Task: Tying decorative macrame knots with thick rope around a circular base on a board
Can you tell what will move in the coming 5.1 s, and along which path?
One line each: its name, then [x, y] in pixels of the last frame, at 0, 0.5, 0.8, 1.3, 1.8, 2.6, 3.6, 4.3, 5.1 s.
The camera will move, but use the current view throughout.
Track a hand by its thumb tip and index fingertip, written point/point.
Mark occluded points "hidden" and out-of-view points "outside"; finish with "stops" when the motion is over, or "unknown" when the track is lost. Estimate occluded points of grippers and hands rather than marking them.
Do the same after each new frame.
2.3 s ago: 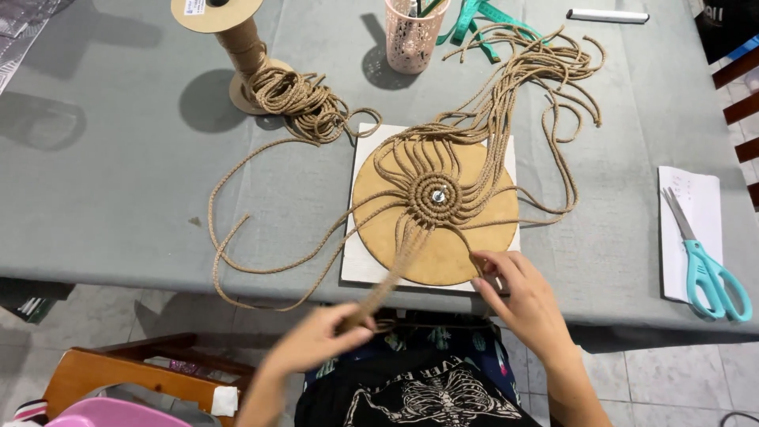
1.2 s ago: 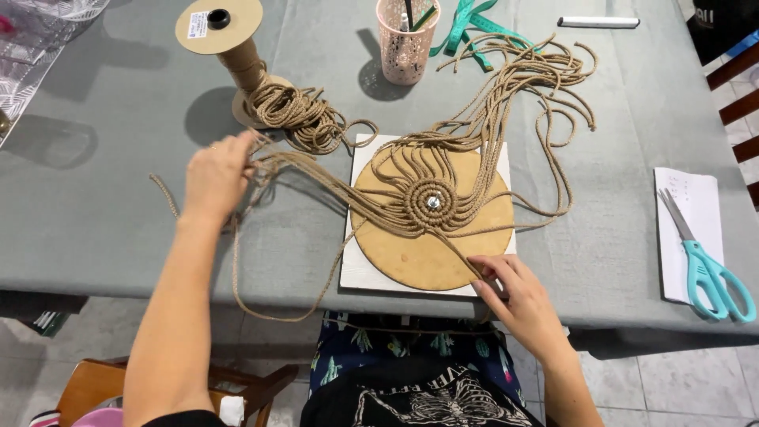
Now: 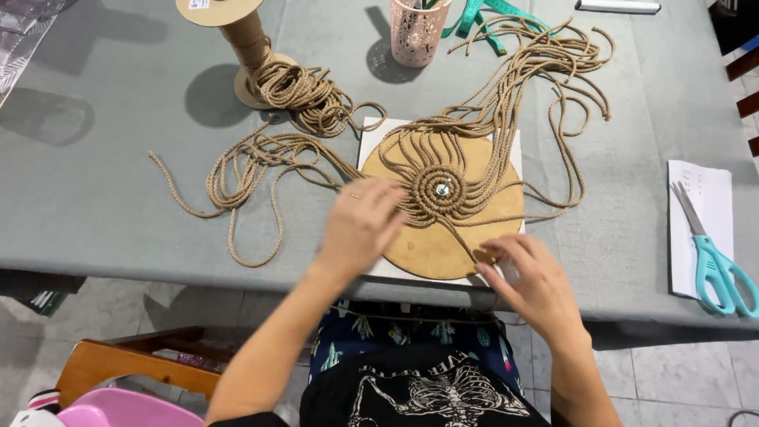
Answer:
left hand: [408, 215]/[405, 197] [412, 211]/[410, 197] [407, 209]/[403, 183] [420, 211]/[419, 176] [447, 244]/[439, 180] [460, 246]/[462, 176] [459, 208]/[466, 173] [457, 216]/[475, 182] [457, 216]/[476, 182]
right hand: [480, 267]/[483, 245] [448, 213]/[445, 165] [442, 217]/[452, 173] [472, 198]/[469, 156] [472, 215]/[473, 194] [467, 229]/[483, 220] [653, 412]/[650, 414] [469, 224]/[477, 213] outside/[561, 417]

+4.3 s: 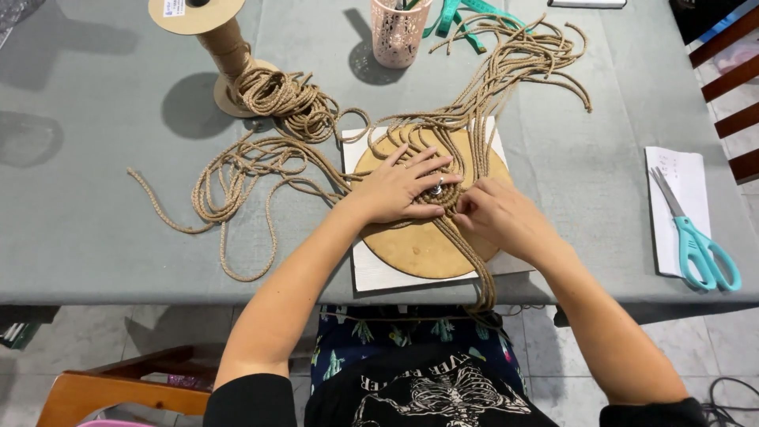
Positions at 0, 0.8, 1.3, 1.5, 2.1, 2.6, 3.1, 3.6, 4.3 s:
left hand: [447, 214]/[461, 178] [447, 214]/[463, 179] [457, 207]/[463, 173] [458, 205]/[466, 172] [461, 204]/[468, 170] [456, 208]/[456, 152] [457, 207]/[455, 153] [459, 202]/[463, 166] [457, 209]/[438, 152]
right hand: [458, 220]/[465, 209] outside/[559, 402] [468, 205]/[473, 190] [465, 203]/[480, 194] [665, 304]/[675, 307] [515, 218]/[507, 195] [466, 181]/[469, 169] [696, 232]/[710, 234] [463, 169]/[456, 153]

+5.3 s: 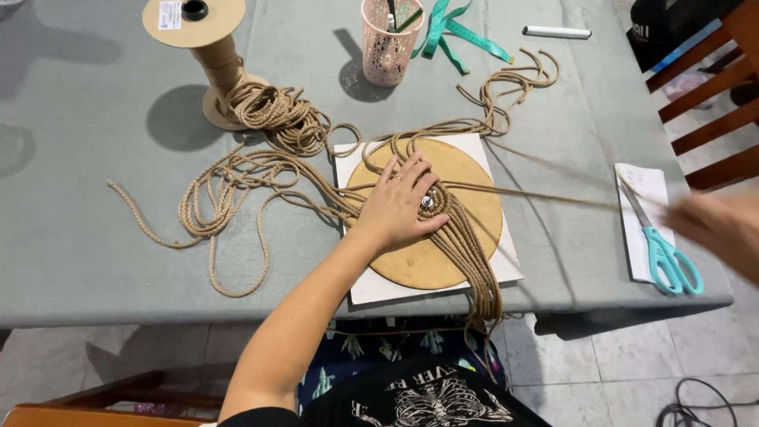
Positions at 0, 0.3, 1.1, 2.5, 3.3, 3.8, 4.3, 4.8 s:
left hand: [450, 219]/[437, 179] [453, 220]/[438, 178] [448, 224]/[423, 180] [449, 228]/[433, 172] [391, 272]/[368, 220] [393, 275]/[373, 223] [394, 275]/[374, 223] [415, 248]/[408, 195]
right hand: [664, 228]/[679, 227] outside/[553, 403] [425, 166]/[422, 166] [546, 407]/[525, 361] [453, 234]/[463, 185] [439, 241]/[468, 178] [420, 232]/[421, 172] [434, 215]/[429, 171]

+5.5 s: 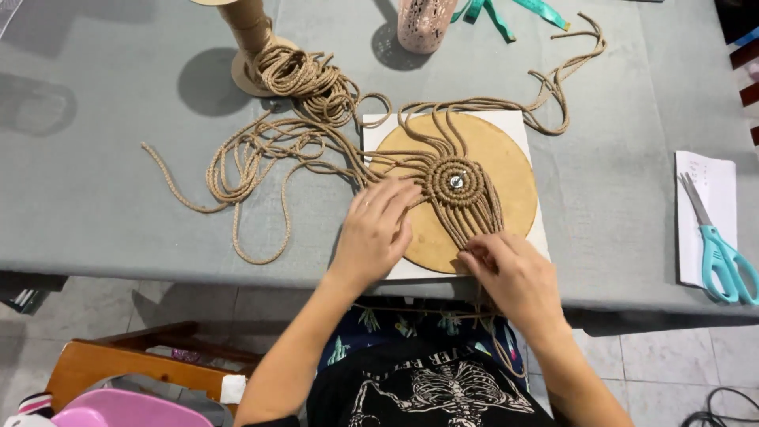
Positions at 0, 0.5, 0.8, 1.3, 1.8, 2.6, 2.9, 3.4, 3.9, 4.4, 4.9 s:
left hand: [413, 224]/[423, 188] [433, 279]/[435, 243] [431, 281]/[438, 247] [454, 288]/[471, 273] [404, 126]/[404, 88] [449, 261]/[444, 234] [276, 267]/[269, 256] [435, 234]/[431, 222] [439, 215]/[434, 199] [419, 199]/[419, 199] [395, 212]/[400, 212]
right hand: [461, 254]/[469, 243] [475, 243]/[479, 233] [470, 259]/[481, 257] [479, 244]/[464, 234] [480, 228]/[474, 225] [462, 241]/[462, 236] [469, 238]/[469, 235] [462, 239]/[469, 219] [458, 236]/[463, 208] [456, 214]/[457, 203] [445, 207]/[451, 201]

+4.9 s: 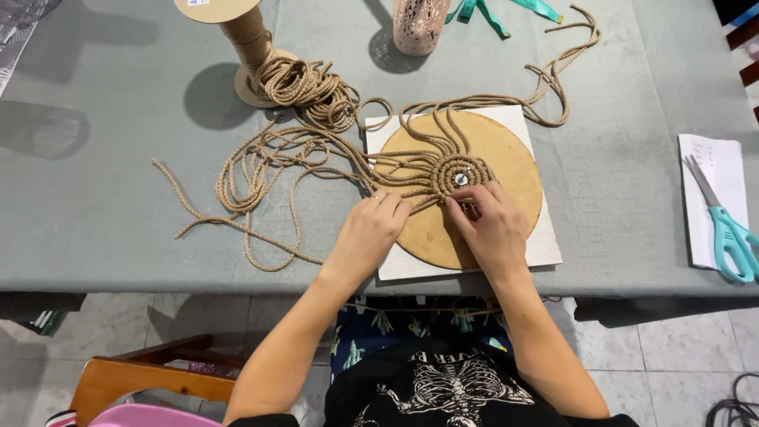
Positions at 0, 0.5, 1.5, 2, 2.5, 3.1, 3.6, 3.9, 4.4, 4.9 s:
left hand: [400, 211]/[405, 210] [402, 215]/[404, 206] [450, 221]/[443, 206] [387, 259]/[379, 270] [448, 232]/[448, 196] [438, 211]/[433, 198] [418, 205]/[412, 209] [441, 204]/[434, 192] [444, 199]/[439, 189] [431, 219]/[427, 197]
right hand: [449, 202]/[454, 196] [461, 200]/[457, 197] [457, 214]/[458, 203] [454, 216]/[461, 205] [452, 210]/[460, 195] [453, 213]/[459, 200] [449, 205]/[459, 203] [470, 212]/[472, 194] [477, 214]/[474, 203] [479, 227]/[473, 221]

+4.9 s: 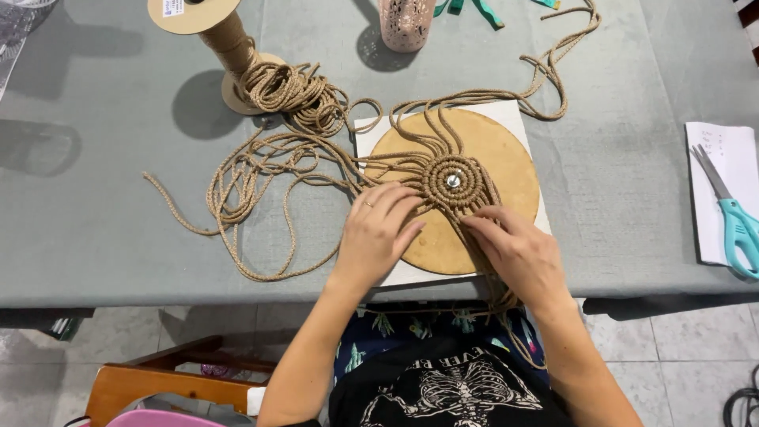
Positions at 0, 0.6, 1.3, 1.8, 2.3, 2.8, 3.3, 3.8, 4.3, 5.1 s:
single length of tan rope: hidden hidden [250, 86] [319, 35] [456, 99] [343, 186] [466, 289] [478, 265] [498, 249] [472, 245]
left hand: [425, 221]/[420, 199] [448, 248]/[438, 193] [256, 85]/[242, 99] [323, 39]/[331, 32] [300, 119]/[307, 143] outside [399, 332]/[405, 311] [414, 282]/[418, 290] [412, 283]/[416, 265] [468, 249]/[479, 239]
right hand: [474, 228]/[468, 223] [473, 215]/[474, 213] [496, 220]/[493, 212] [492, 164]/[494, 138] [623, 78]/[598, 99] [729, 94]/[737, 130] [518, 289]/[521, 278] [560, 260]/[547, 252] [599, 235]/[595, 227] [482, 249]/[472, 233]

